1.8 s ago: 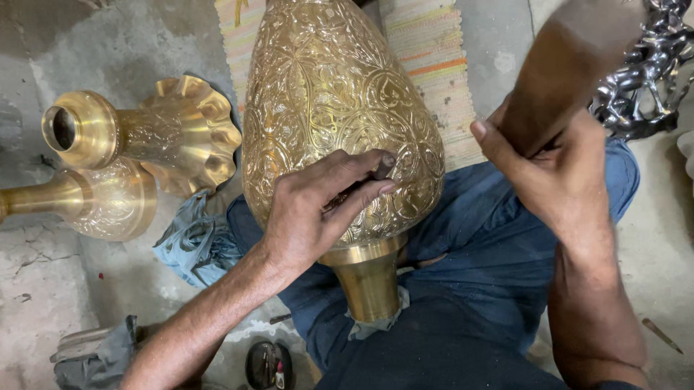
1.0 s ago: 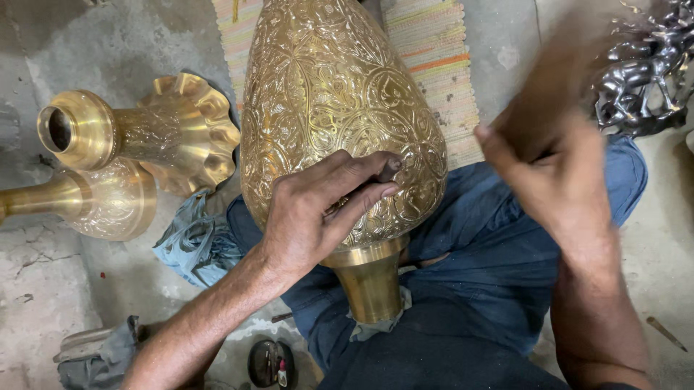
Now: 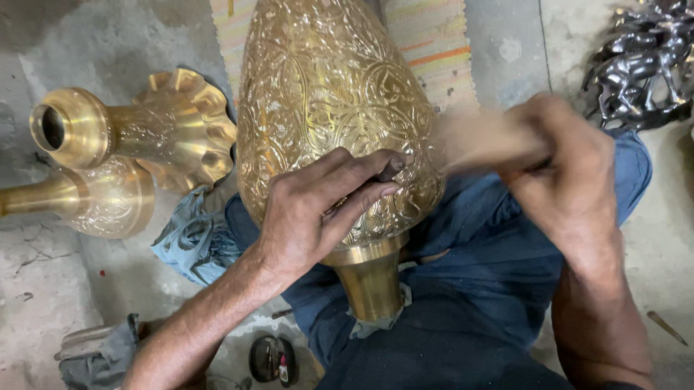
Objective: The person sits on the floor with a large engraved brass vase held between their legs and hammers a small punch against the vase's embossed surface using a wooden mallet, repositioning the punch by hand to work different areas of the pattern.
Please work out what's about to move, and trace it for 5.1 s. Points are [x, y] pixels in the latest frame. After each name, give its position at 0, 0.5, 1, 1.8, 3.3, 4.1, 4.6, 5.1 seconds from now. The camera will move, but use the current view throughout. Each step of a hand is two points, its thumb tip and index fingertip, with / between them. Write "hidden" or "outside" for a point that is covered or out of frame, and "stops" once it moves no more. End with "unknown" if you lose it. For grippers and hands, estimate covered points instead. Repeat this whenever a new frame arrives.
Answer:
large engraved brass vase: [338, 128] [338, 128] [349, 130] [333, 154] stops
small metal punch: [387, 171] [303, 167] [244, 161] [297, 195] [376, 208] [370, 208] [369, 208] [383, 202]
wooden mallet: [501, 143] [516, 86] [481, 143] [488, 105] [586, 172] [472, 179] [473, 182] [590, 171]
left hand: [388, 194]/[388, 155] [329, 167]/[323, 158] [248, 162]/[262, 162] [313, 195]/[300, 186] [375, 223]/[380, 195] [376, 217]/[378, 192] stops
right hand: [507, 149]/[517, 114] [476, 131]/[487, 130] [469, 125]/[450, 122] [501, 128]/[522, 98] [491, 166]/[503, 156] [498, 149]/[502, 146] [492, 163]/[502, 159] [511, 150]/[540, 119]

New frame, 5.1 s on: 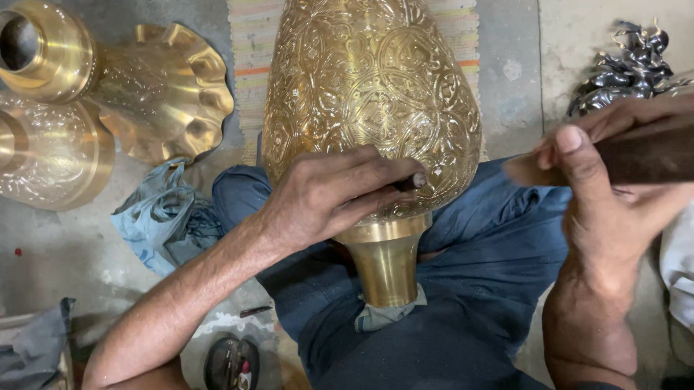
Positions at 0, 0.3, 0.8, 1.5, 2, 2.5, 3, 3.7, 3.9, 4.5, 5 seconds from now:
small metal punch: [406, 183] [408, 183] [415, 184] [421, 186] [426, 191] [428, 194] [422, 196] [427, 199] [432, 199] [432, 201] [364, 123]
wooden mallet: [629, 157] [635, 156] [536, 190] [519, 176] [569, 184] [603, 181] [503, 187] [506, 195] [535, 200] [583, 203] [525, 138]
left hand: [393, 204]/[407, 167] [396, 202]/[410, 165] [398, 201]/[414, 170] [406, 206]/[429, 169] [405, 210]/[434, 172] [405, 206]/[435, 178] [404, 210]/[440, 178] [404, 207]/[443, 180] [404, 212]/[444, 182] [402, 209]/[446, 190] [370, 138]/[374, 104]
right hand: [552, 136]/[585, 108] [539, 113]/[582, 92] [510, 153]/[526, 147] [512, 141]/[523, 141] [516, 145]/[543, 145] [510, 139]/[539, 138] [512, 146]/[552, 135] [525, 152]/[544, 150] [524, 147]/[548, 151] [514, 150]/[543, 151] [513, 156]/[540, 136]

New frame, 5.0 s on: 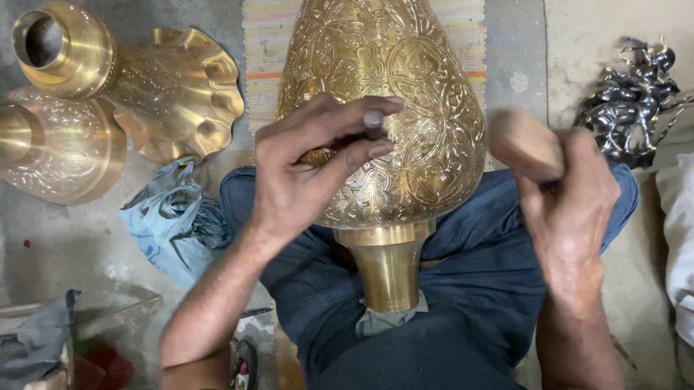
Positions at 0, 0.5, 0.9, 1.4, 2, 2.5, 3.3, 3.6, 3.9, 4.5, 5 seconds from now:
small metal punch: [371, 127] [405, 165] [409, 172] [407, 174] [416, 169] [418, 167] [408, 169] [412, 172] [420, 167] stops
wooden mallet: [529, 148] [495, 129] [514, 143] [498, 170] [560, 154] [563, 135] [496, 156] [499, 162] [562, 146] [581, 143] [546, 155]
left hand: [376, 142]/[381, 109] [401, 186]/[417, 151] [398, 191]/[417, 162] [400, 191]/[421, 161] [401, 188]/[418, 157] [405, 186]/[422, 157] [406, 186]/[420, 157] [409, 188]/[426, 158] [408, 186]/[426, 154] stops
right hand: [517, 166]/[544, 147] [516, 151]/[527, 114] [528, 157]/[547, 138] [517, 174]/[530, 152] [515, 171]/[540, 148] [518, 159]/[540, 138] [527, 162]/[547, 140] [518, 165]/[536, 151] [522, 153]/[536, 144] [534, 157]/[547, 136] [529, 152]/[538, 145]

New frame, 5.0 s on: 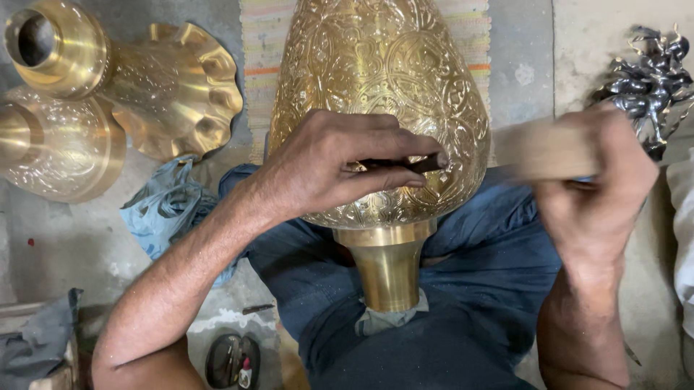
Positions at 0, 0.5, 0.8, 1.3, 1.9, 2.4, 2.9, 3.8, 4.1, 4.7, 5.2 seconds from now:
small metal punch: [422, 165] [420, 163] [359, 132] [291, 131] [247, 130] [236, 168] [353, 141] [358, 148] stops
wooden mallet: [551, 152] [513, 153] [527, 141] [504, 127] [511, 165] [541, 137] [488, 83] [431, 36] [408, 18] [416, 67] [416, 69]
left hand: [411, 185]/[429, 150] [410, 184]/[428, 148] [379, 148]/[381, 120] [286, 150]/[291, 143] [254, 138]/[267, 141] [256, 163]/[239, 156] [374, 154]/[353, 129] [380, 152]/[353, 131] [379, 150]/[351, 127] [379, 150]/[353, 124] [382, 151]/[358, 129]
right hand: [533, 149]/[543, 141] [519, 157]/[534, 136] [525, 151]/[546, 132] [478, 166]/[499, 142] [490, 173]/[500, 135] [502, 162]/[526, 139] [494, 87]/[491, 53] unknown

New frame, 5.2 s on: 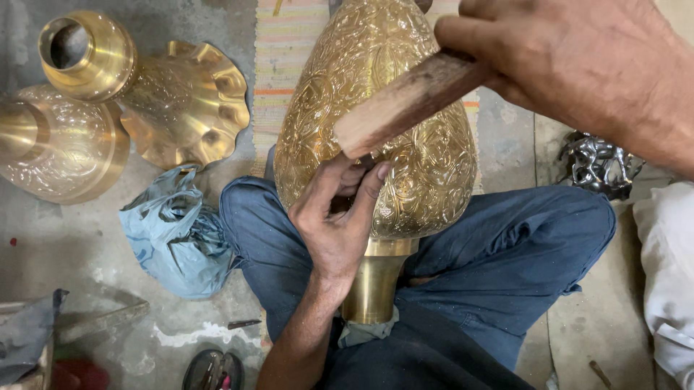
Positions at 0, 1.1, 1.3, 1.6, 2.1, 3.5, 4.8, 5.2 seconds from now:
small metal punch: [363, 165] [367, 162] [366, 162] [366, 162] [367, 164] [349, 198] [404, 171] [400, 178]
wooden mallet: [418, 100] [480, 34] [453, 36] [432, 61] [428, 99] [440, 123] [466, 164] [485, 161]
left hand: [383, 170]/[362, 149] [383, 174]/[364, 145] [382, 174]/[362, 144] [380, 176]/[361, 147] [384, 178]/[366, 146] [390, 183]/[376, 150] [395, 192]/[408, 161] [396, 197]/[409, 166]
right hand: [465, 79]/[465, 44] [471, 85]/[485, 61] [469, 85]/[489, 71] [469, 83]/[483, 66] [485, 93]/[484, 57] [476, 108]/[474, 56] [485, 197]/[497, 156] [498, 186]/[517, 161]

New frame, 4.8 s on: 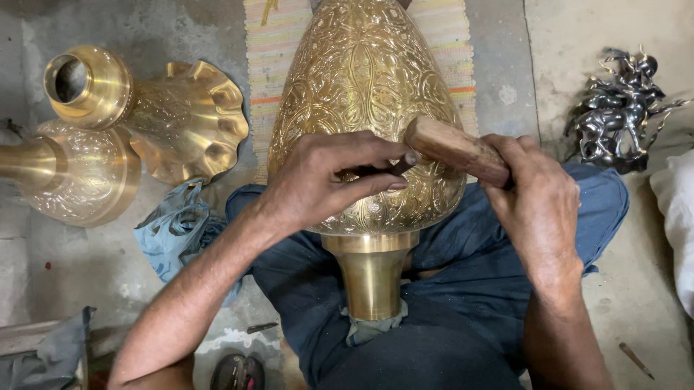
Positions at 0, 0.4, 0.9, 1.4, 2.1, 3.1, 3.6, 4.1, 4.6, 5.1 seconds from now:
small metal punch: [398, 166] [394, 174] [399, 168] [399, 168] [404, 167] [405, 171] [411, 170] [413, 170] [415, 174] [419, 176]
wooden mallet: [464, 152] [482, 147] [494, 168] [477, 169] [598, 145] [473, 169] [590, 164] [601, 175] [594, 177] [544, 173]
left hand: [391, 187]/[402, 155] [392, 192]/[402, 160] [391, 188]/[402, 152] [393, 189]/[405, 155] [392, 186]/[406, 154] [398, 188]/[413, 154] [397, 191]/[414, 158] [399, 194]/[418, 159] [400, 195]/[422, 163] [401, 196]/[425, 162]
right hand: [488, 183]/[494, 141] [499, 171]/[514, 144] [509, 174]/[521, 154] [497, 175]/[512, 161] [511, 168]/[528, 159] [497, 170]/[519, 153] [512, 158]/[529, 166] [511, 177]/[526, 162] [509, 184]/[524, 170] [498, 183]/[514, 170]

